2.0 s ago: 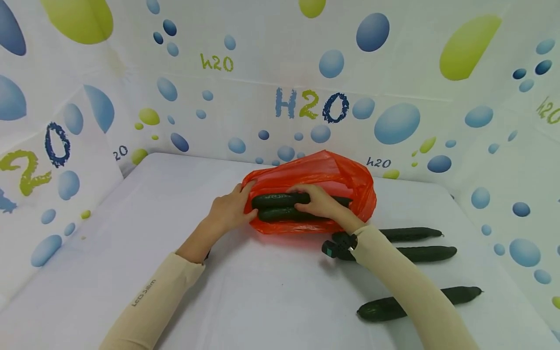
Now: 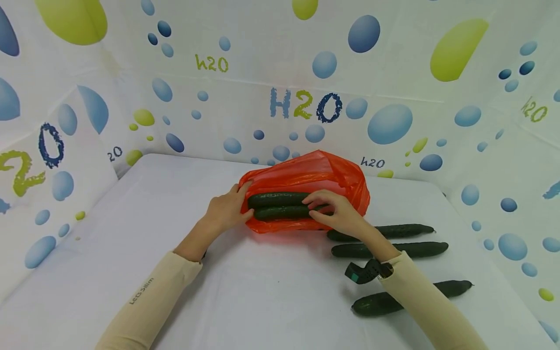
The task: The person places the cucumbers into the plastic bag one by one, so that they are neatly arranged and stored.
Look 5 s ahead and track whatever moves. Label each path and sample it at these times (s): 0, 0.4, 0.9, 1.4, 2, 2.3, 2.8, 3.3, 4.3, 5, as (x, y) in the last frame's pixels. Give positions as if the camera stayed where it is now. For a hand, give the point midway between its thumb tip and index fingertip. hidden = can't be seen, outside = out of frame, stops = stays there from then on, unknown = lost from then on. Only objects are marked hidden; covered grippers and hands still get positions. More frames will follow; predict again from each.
dark green cucumber: (391, 251) (391, 251) (391, 251) (391, 251) (391, 251) (392, 251) (392, 253) (391, 255) (378, 228) (365, 190)
right hand: (301, 209) (309, 213) (319, 231) (342, 247) (370, 247) (372, 252) (374, 254) (373, 256) (370, 232) (362, 196)

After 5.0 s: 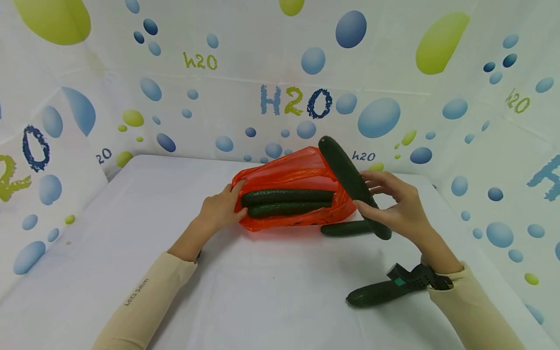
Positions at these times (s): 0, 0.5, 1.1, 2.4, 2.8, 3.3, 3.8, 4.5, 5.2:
dark green cucumber: (354, 185) (345, 159) (342, 138) (287, 190) (288, 196) (288, 204) (289, 213) (290, 218) (290, 219)
right hand: (352, 190) (344, 169) (339, 152) (282, 194) (284, 197) (283, 205) (282, 215) (283, 218) (286, 217)

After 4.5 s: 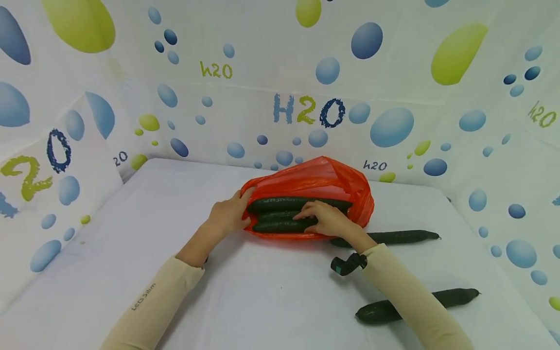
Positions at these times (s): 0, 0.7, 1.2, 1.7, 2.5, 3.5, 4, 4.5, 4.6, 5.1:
thick dark green cucumber: (418, 305) (418, 305) (418, 305) (418, 305) (418, 305) (418, 307) (411, 297) (400, 276) (398, 272) (384, 250)
right hand: (293, 226) (296, 225) (303, 224) (309, 239) (339, 274) (391, 312) (384, 299) (370, 275) (368, 271) (359, 247)

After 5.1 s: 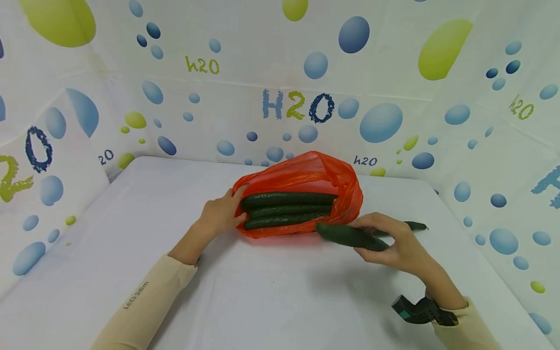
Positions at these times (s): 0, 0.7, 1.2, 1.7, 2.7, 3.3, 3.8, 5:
thick dark green cucumber: (372, 242) (352, 198) (332, 175) (330, 153) (293, 195) (290, 203) (291, 205) (292, 207)
right hand: (348, 239) (347, 196) (329, 175) (327, 154) (276, 195) (278, 204) (276, 210) (284, 212)

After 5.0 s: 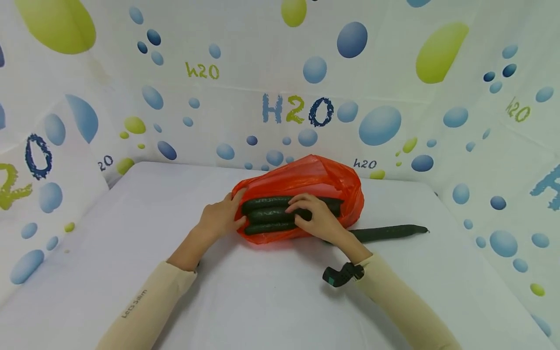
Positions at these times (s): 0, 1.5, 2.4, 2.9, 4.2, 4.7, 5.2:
slender dark green cucumber: (375, 233) (375, 233) (377, 233) (377, 235) (351, 240) (332, 234) (305, 212)
right hand: (285, 216) (341, 232) (359, 235) (360, 237) (341, 244) (330, 237) (313, 219)

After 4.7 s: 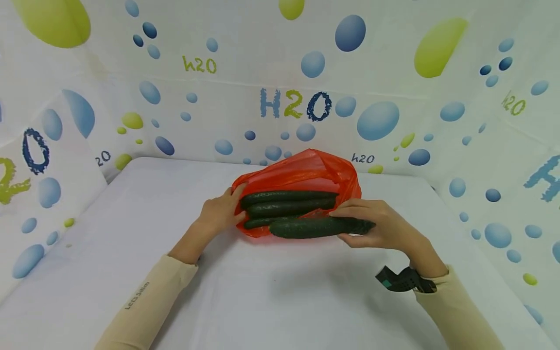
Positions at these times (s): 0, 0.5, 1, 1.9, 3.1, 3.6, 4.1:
slender dark green cucumber: (330, 227) (303, 205) (287, 185) (277, 180) (284, 179) (284, 186) (284, 190)
right hand: (328, 230) (311, 212) (296, 190) (276, 182) (275, 182) (276, 186) (278, 189)

